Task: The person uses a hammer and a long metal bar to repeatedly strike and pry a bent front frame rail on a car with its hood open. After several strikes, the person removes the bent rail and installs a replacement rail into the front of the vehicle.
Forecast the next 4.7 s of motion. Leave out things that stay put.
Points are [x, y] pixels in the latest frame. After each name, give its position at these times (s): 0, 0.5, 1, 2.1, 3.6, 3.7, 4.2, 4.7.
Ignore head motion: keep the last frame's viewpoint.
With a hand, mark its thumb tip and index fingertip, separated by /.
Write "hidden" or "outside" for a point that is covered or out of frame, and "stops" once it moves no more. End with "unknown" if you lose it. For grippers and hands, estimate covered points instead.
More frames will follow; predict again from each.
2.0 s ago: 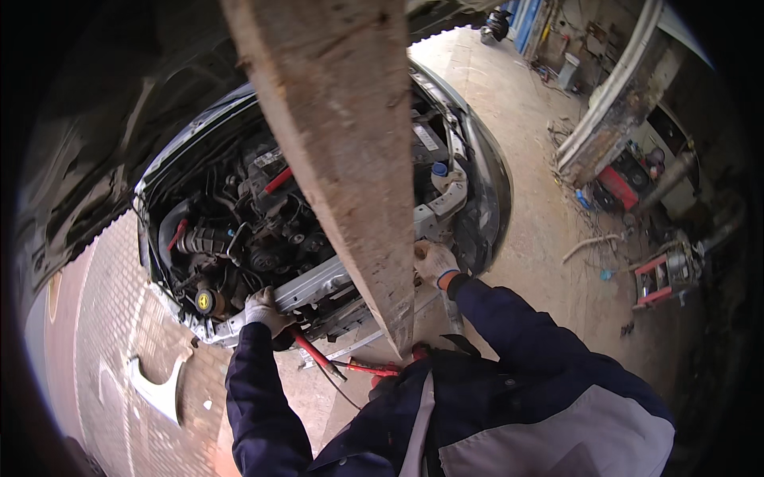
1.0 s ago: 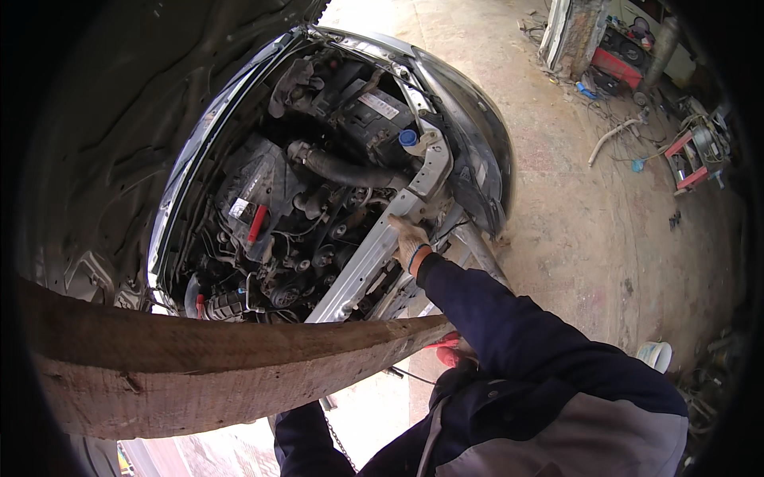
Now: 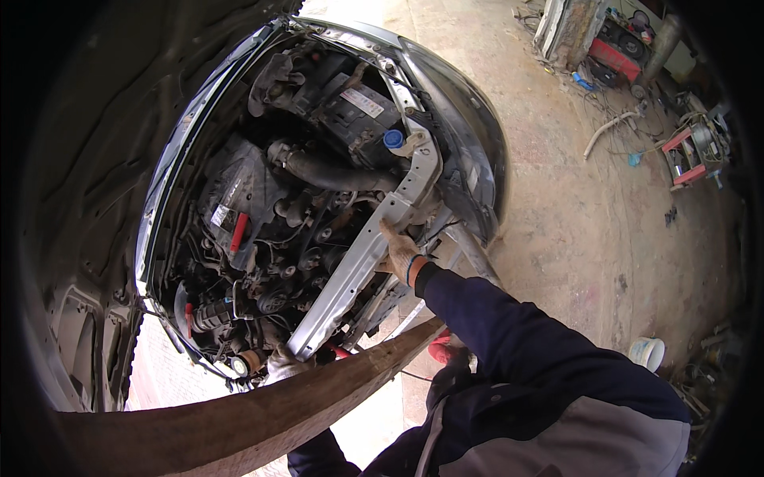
silver metal front cross rail: [350, 277] [352, 276] [352, 274] [352, 273] [316, 315] stops
left hand: [308, 352]/[279, 336] [314, 350]/[284, 335] [316, 356]/[285, 342] [312, 354]/[282, 342] [440, 440]/[445, 443] [431, 437]/[434, 440] [415, 433]/[417, 435] [418, 431]/[423, 431]
right hand: [382, 220]/[380, 232] [384, 217]/[380, 229] [390, 213]/[383, 224] [389, 220]/[382, 231] [406, 195]/[407, 208] [407, 198]/[408, 209] [450, 248]/[454, 246] [467, 318]/[475, 308]

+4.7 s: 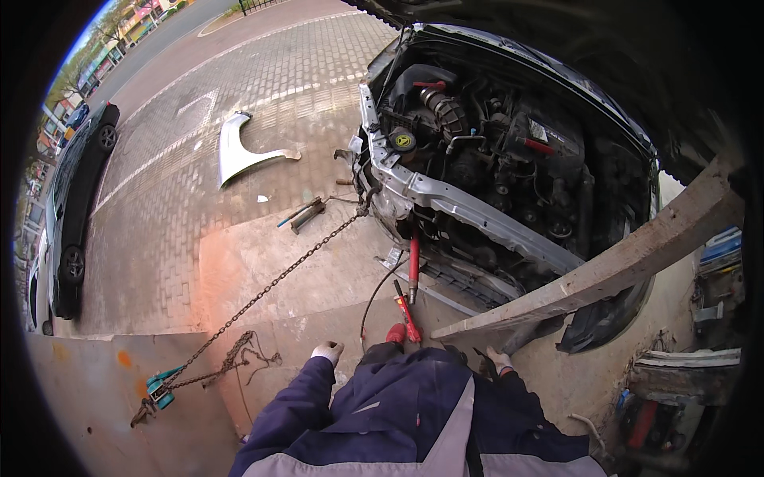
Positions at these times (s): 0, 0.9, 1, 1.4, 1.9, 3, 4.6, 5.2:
left hand: [342, 342]/[335, 346] [358, 347]/[351, 344] [369, 337]/[364, 334] outside outside [393, 332]/[383, 330] [336, 323]/[330, 327] [321, 313]/[315, 317]
right hand: [477, 353]/[481, 357] [491, 378]/[489, 382] [493, 372]/[489, 379] [494, 376]/[490, 381] [495, 397]/[494, 400] [483, 382]/[475, 387] [469, 226]/[473, 195] [472, 230]/[477, 198]

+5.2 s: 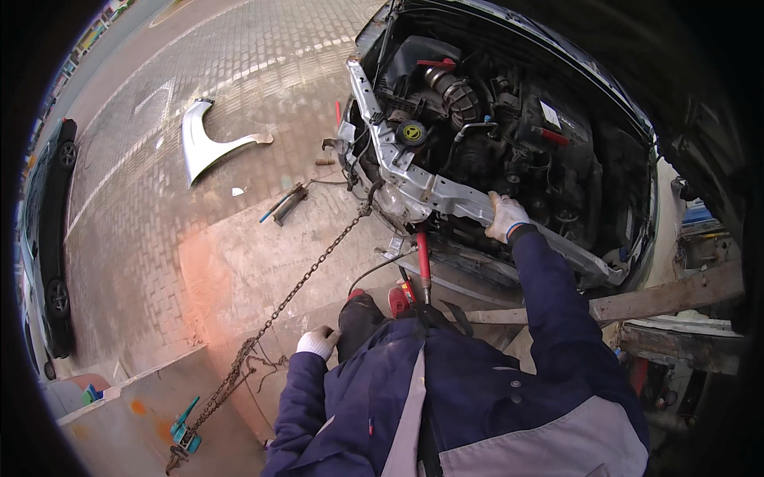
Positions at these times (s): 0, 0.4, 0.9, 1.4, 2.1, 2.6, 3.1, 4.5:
left hand: [339, 332]/[331, 334] [310, 328]/[304, 331] [310, 328]/[302, 331] [337, 320]/[327, 320] [348, 337]/[337, 339] [348, 336]/[337, 339] [350, 338]/[339, 341] [293, 315]/[286, 310]
right hand: [490, 229]/[493, 193] [484, 227]/[489, 188] [482, 228]/[488, 190] [483, 224]/[485, 193] [481, 224]/[485, 190] [478, 225]/[484, 190] [483, 226]/[485, 193] [387, 397]/[390, 400]

